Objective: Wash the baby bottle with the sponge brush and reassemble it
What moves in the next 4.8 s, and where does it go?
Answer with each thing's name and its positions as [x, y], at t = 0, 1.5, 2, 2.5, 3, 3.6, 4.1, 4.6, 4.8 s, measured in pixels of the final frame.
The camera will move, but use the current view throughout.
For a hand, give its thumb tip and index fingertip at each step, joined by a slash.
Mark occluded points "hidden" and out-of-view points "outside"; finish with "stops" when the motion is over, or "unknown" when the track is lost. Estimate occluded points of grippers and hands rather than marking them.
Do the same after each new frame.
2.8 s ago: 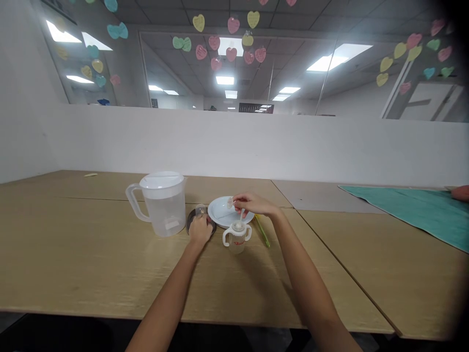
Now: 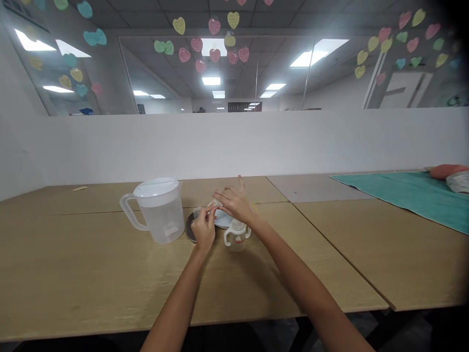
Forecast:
white screw collar ring: [215, 205] [236, 224] stops
clear silicone nipple with straw: [213, 205] [237, 217] stops
left hand: [214, 210]/[214, 207] [243, 235]/[236, 214] [244, 235]/[233, 222] [243, 235]/[236, 228] [243, 235]/[231, 221] [240, 234]/[235, 219] [244, 236]/[235, 213] stops
right hand: [219, 206]/[211, 197] [240, 224]/[234, 218] [245, 220]/[240, 212] [243, 215]/[239, 215] [244, 216]/[239, 217] [240, 236]/[233, 234] [246, 225]/[242, 218] [239, 225]/[239, 210] [236, 226]/[237, 213]

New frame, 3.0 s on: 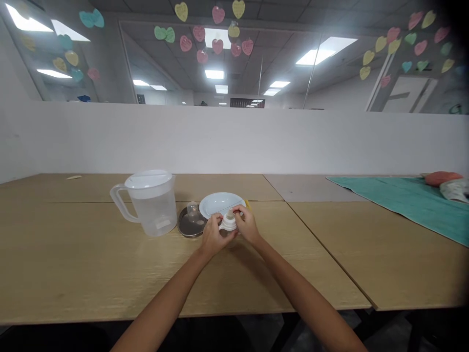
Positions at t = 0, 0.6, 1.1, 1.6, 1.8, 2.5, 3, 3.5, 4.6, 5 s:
left hand: [234, 232]/[223, 217] [231, 230]/[228, 215] [235, 232]/[227, 210] [234, 232]/[226, 207] [233, 233]/[226, 207] [233, 233]/[228, 209] [236, 235]/[230, 210] [237, 233]/[230, 213] [197, 209]/[195, 200] [195, 218]/[194, 210]
right hand: [237, 213]/[231, 214] [231, 232]/[224, 230] [237, 222]/[234, 214] [230, 221]/[231, 207] [228, 222]/[230, 210] [228, 223]/[230, 209] [236, 222]/[228, 214] [229, 222]/[234, 216] [233, 224]/[233, 204] [232, 224]/[237, 201]

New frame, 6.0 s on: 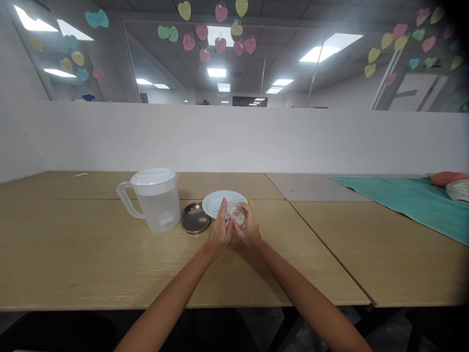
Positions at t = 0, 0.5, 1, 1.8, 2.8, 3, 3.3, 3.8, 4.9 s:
left hand: [232, 220]/[225, 201] [227, 219]/[229, 206] [225, 219]/[230, 211] [234, 228]/[229, 210] [235, 231]/[229, 207] [235, 231]/[233, 210] stops
right hand: [233, 219]/[240, 204] [233, 218]/[238, 201] [233, 218]/[238, 202] [235, 220]/[234, 202] [232, 220]/[233, 203] [232, 219]/[235, 201] [232, 219]/[235, 210] [234, 213]/[235, 204] [244, 209]/[251, 193]

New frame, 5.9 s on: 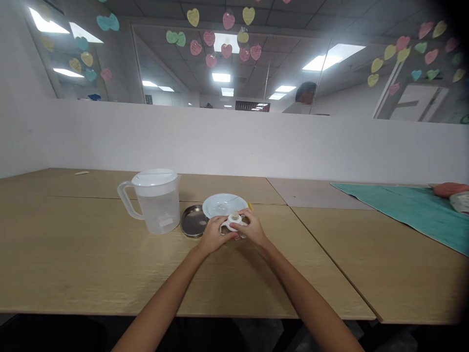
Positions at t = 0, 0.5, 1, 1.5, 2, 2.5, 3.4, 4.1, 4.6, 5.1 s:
white screw collar ring: [234, 221] [236, 220] [235, 221] [252, 202] [245, 194] [229, 202] [214, 215] [214, 212] [222, 214] [222, 214]
clear silicone nipple with straw: [234, 216] [237, 216] [236, 216] [253, 199] [245, 193] [229, 198] [214, 208] [231, 199] [236, 204] [236, 206]
left hand: [239, 235]/[234, 219] [237, 234]/[230, 211] [240, 236]/[235, 215] [240, 236]/[232, 214] [240, 234]/[236, 218] [227, 225]/[227, 213] [219, 217]/[214, 203] [219, 216]/[213, 204] [206, 210]/[198, 200] [174, 206]/[140, 203]
right hand: [232, 224]/[235, 216] [237, 225]/[235, 213] [241, 218]/[238, 210] [256, 202]/[252, 199] [244, 192]/[247, 190] [224, 204]/[226, 200] [212, 211]/[210, 210] [230, 193]/[231, 204] [237, 200]/[238, 202] [265, 206]/[257, 212]

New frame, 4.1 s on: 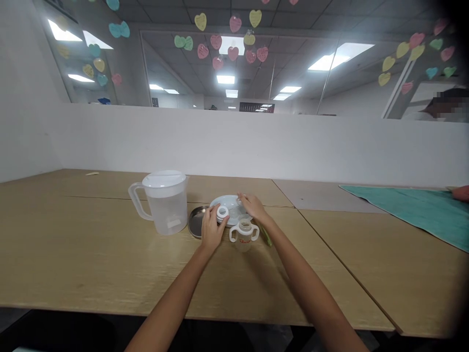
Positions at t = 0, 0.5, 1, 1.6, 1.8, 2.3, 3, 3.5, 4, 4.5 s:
translucent plastic pitcher: [167, 202] [167, 202] [168, 199] [167, 199] [178, 192] [188, 195] [207, 202] [177, 192] [170, 198] [168, 200]
yellow sponge brush with green handle: [265, 234] [265, 234] [265, 234] [265, 234] [265, 234] [265, 234] [265, 234] [265, 234] [265, 234] [262, 219]
left hand: [227, 217]/[221, 205] [214, 211]/[206, 201] [182, 207]/[150, 204] [183, 208]/[148, 204] [187, 210]/[156, 198] [193, 213]/[170, 196] [202, 220]/[185, 200] [189, 210]/[156, 200] [185, 210]/[149, 204] [198, 207]/[184, 197]
right hand: [238, 194]/[238, 206] [244, 202]/[245, 203] [273, 208]/[264, 214] [243, 230]/[242, 221] [241, 231]/[241, 220] [241, 229]/[240, 218] [240, 231]/[240, 217] [239, 229]/[240, 217] [243, 226]/[243, 211] [262, 226]/[262, 226]

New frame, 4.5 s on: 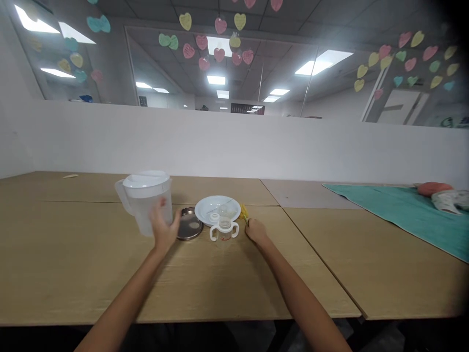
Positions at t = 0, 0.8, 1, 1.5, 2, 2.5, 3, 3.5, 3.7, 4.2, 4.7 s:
clear silicone nipple with straw: [229, 208] [226, 206] [226, 205] [221, 202] [209, 202] [201, 206] [200, 205] [201, 205] [201, 202] [193, 197] [195, 198]
yellow sponge brush with green handle: [246, 218] [247, 215] [248, 216] [247, 214] [250, 201] [223, 208] [224, 209] [224, 210] [235, 201] [227, 215] [223, 214]
left hand: [183, 209]/[167, 199] [224, 218]/[228, 210] [226, 216]/[229, 207] [224, 207]/[224, 196] [215, 201]/[209, 193] [212, 206]/[206, 205] [205, 205]/[200, 203] [202, 203]/[198, 202] [202, 202]/[198, 201] [194, 199]/[193, 199] [195, 200]/[188, 200]
right hand: [248, 225]/[248, 225] [249, 224]/[247, 224] [250, 223]/[248, 223] [251, 221]/[248, 220] [254, 209]/[249, 213] [237, 217]/[231, 207] [238, 216]/[234, 210] [238, 215]/[234, 209] [245, 210]/[242, 205] [242, 217]/[234, 214] [238, 219]/[232, 214]

